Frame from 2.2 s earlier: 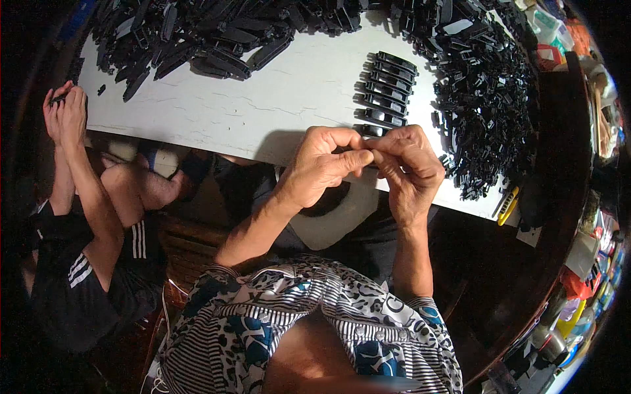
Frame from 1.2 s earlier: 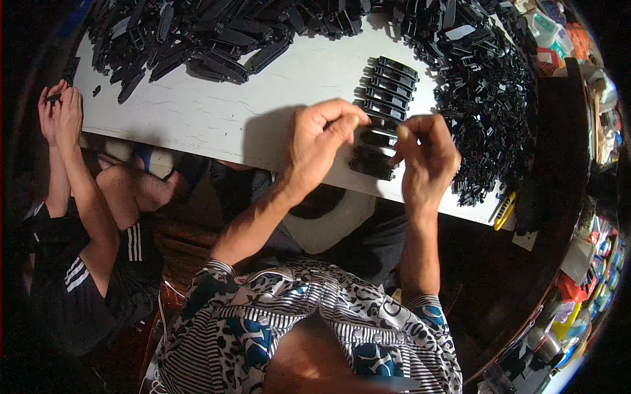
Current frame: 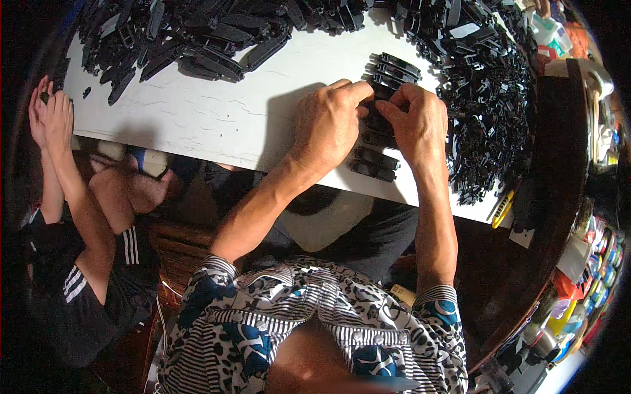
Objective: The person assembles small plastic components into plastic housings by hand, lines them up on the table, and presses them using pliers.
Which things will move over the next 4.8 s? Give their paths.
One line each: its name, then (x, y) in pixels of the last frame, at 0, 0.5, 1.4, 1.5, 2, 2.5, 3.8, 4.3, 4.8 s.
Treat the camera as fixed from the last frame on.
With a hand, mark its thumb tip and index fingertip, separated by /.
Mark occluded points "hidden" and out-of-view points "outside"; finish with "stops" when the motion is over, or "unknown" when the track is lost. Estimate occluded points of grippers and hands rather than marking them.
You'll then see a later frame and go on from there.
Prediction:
small black plastic component: hidden hidden (364, 127) (367, 122) (382, 94) (377, 92) (378, 93) hidden hidden
small black plastic component: hidden hidden hidden hidden hidden hidden hidden (359, 122) (376, 127)
left hand: (357, 102)/(365, 95) (359, 99)/(363, 89) (364, 125)/(377, 128) (370, 126)/(380, 121) (353, 92)/(360, 80) (358, 96)/(368, 81) (355, 88)/(362, 74) (341, 65)/(380, 101) (356, 99)/(378, 119)
right hand: (381, 105)/(395, 109) (385, 104)/(398, 110) (363, 142)/(366, 139) (364, 141)/(369, 139) (391, 96)/(395, 98) (386, 92)/(392, 95) (389, 90)/(400, 95) (371, 128)/(374, 119) (369, 138)/(379, 135)

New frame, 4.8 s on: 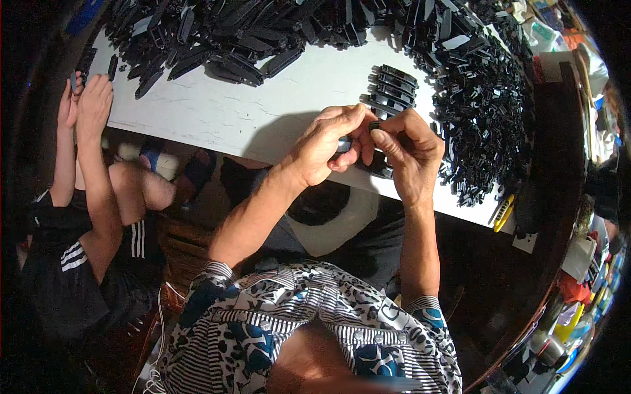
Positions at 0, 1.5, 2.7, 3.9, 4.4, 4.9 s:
small black plastic component: (375, 127) (389, 128) (384, 88) (387, 92) hidden hidden
small black plastic component: hidden hidden hidden hidden (355, 102) (389, 101)
left hand: (357, 101)/(377, 121) (383, 120)/(374, 135) (373, 95)/(379, 83) (368, 87)/(376, 76) (367, 44)/(390, 85) (379, 86)/(392, 108)
right hand: (369, 137)/(378, 134) (382, 152)/(383, 137) (391, 88)/(396, 91) (401, 86)/(407, 92) (364, 111)/(365, 95) (389, 111)/(396, 102)

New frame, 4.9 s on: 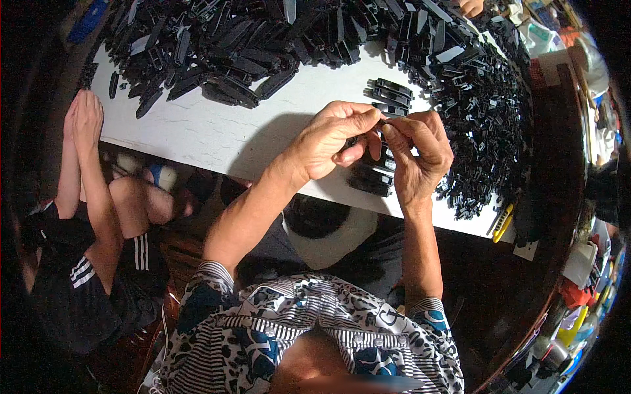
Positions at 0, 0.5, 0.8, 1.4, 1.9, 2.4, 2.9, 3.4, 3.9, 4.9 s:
small black plastic component: (383, 121) (386, 128) (381, 135) (380, 141) (380, 94) (379, 95) (381, 97) (385, 98) hidden hidden
small black plastic component: hidden hidden hidden hidden hidden hidden hidden hidden (354, 112) (382, 110)
left hand: (372, 106)/(385, 127) (379, 112)/(382, 132) (384, 138)/(376, 145) (367, 138)/(367, 133) (365, 99)/(372, 85) (369, 96)/(376, 86) (366, 96)/(375, 85) (367, 81)/(371, 74) (367, 57)/(393, 92) (372, 76)/(395, 102)
right hand: (382, 130)/(389, 122) (382, 134)/(389, 124) (379, 143)/(384, 137) (388, 140)/(391, 136) (388, 92)/(392, 96) (387, 93)/(393, 95) (390, 95)/(396, 96) (396, 96)/(403, 99) (362, 114)/(362, 110) (392, 111)/(391, 112)

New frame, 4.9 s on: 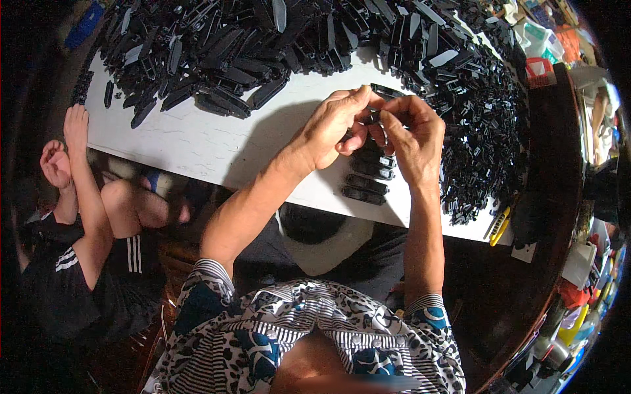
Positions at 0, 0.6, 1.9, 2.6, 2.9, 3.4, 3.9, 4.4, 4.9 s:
yellow-handled pliers: (502, 224) (502, 224) (502, 224) (502, 224) (502, 224) (502, 224) (502, 224) (501, 210) (500, 208)
small black plastic component: (375, 116) (381, 113) (378, 88) (375, 86) (375, 87) hidden hidden hidden hidden
left hand: (364, 82)/(388, 108) (373, 108)/(376, 123) (369, 92)/(377, 80) (361, 91)/(368, 78) (360, 91)/(365, 76) (430, 111)/(431, 111) (340, 158)/(347, 155) (483, 220)/(481, 216) (489, 204)/(488, 202)
right hand: (385, 117)/(383, 118) (385, 115)/(387, 110) (385, 89)/(392, 90) (382, 86)/(393, 89) (388, 83)/(395, 87) (367, 118)/(380, 85) (401, 174)/(409, 150) (488, 213)/(500, 211) (490, 210)/(496, 208)

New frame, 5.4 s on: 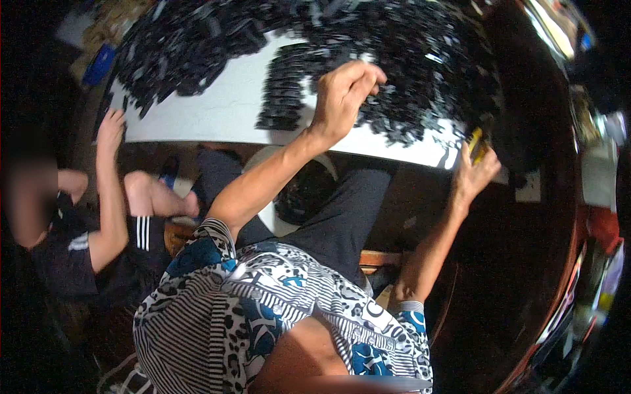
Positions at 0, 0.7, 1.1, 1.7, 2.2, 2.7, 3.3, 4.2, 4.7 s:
yellow-handled pliers: (478, 143) (498, 155) (484, 163) (395, 140) (315, 162) (321, 168) (324, 165) (330, 178) (347, 177)
left hand: (372, 75)/(379, 83) (309, 55)/(312, 47) (306, 54)/(309, 53) (294, 41)/(309, 43) (341, 202)/(342, 167) (363, 202)/(347, 167) (370, 197)/(357, 163) (360, 190)/(356, 167) (380, 197)/(374, 169)
right hand: (462, 144)/(483, 145) (490, 165)/(497, 158) (479, 183)/(486, 155) (397, 179)/(391, 130) (329, 201)/(329, 172) (338, 224)/(335, 197) (342, 211)/(338, 194) (347, 224)/(347, 204) (362, 231)/(359, 205)

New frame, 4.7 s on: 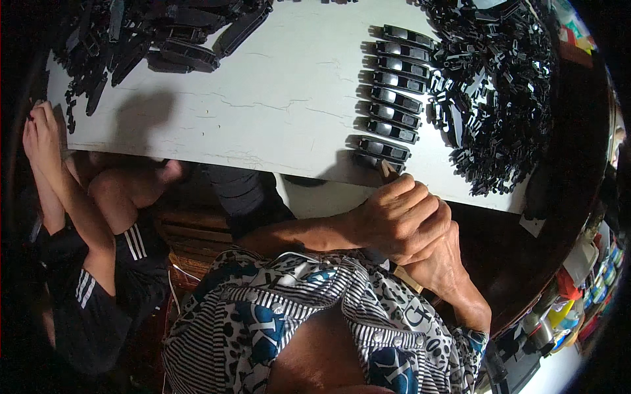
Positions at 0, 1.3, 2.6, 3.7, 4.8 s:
yellow-handled pliers: (397, 187) (391, 178) (397, 161) (397, 145) (431, 196)
left hand: (436, 237)/(439, 206) (435, 217)/(442, 187) (445, 191)/(455, 166) (448, 178)/(456, 147) (415, 163)/(417, 138)
right hand: (400, 247)/(401, 217) (408, 239)/(413, 225) (417, 228)/(420, 200) (422, 213)/(424, 189) (425, 234)/(441, 212)

